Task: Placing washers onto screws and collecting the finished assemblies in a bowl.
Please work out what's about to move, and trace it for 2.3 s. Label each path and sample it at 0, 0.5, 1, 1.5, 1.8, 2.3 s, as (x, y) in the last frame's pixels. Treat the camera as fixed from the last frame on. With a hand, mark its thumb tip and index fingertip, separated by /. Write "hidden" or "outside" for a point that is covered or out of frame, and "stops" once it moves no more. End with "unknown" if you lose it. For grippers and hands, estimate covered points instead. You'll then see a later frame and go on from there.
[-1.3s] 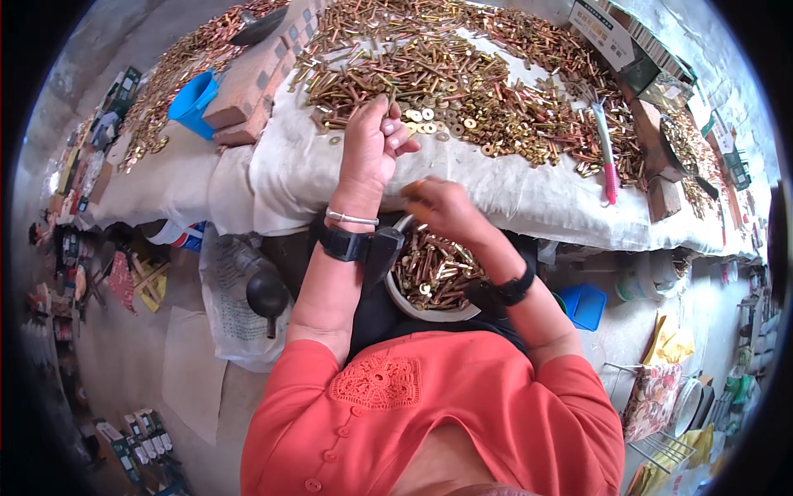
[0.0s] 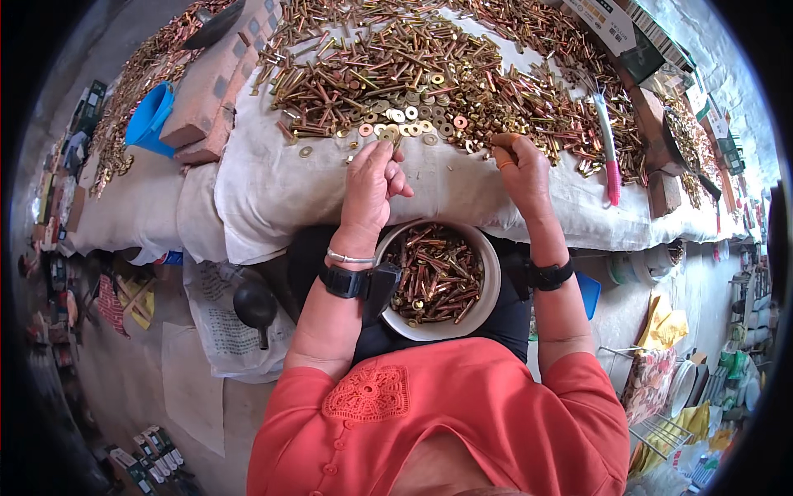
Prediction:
brass-colored screw: (396, 144) (413, 145) (433, 154) stops
left hand: (389, 140)/(400, 156) (401, 141)/(411, 160) (422, 152)/(430, 174) stops
right hand: (496, 150)/(493, 141) (493, 154)/(496, 149) (460, 151)/(450, 144) (447, 154)/(439, 144) (449, 155)/(441, 143) (438, 147)/(441, 154)

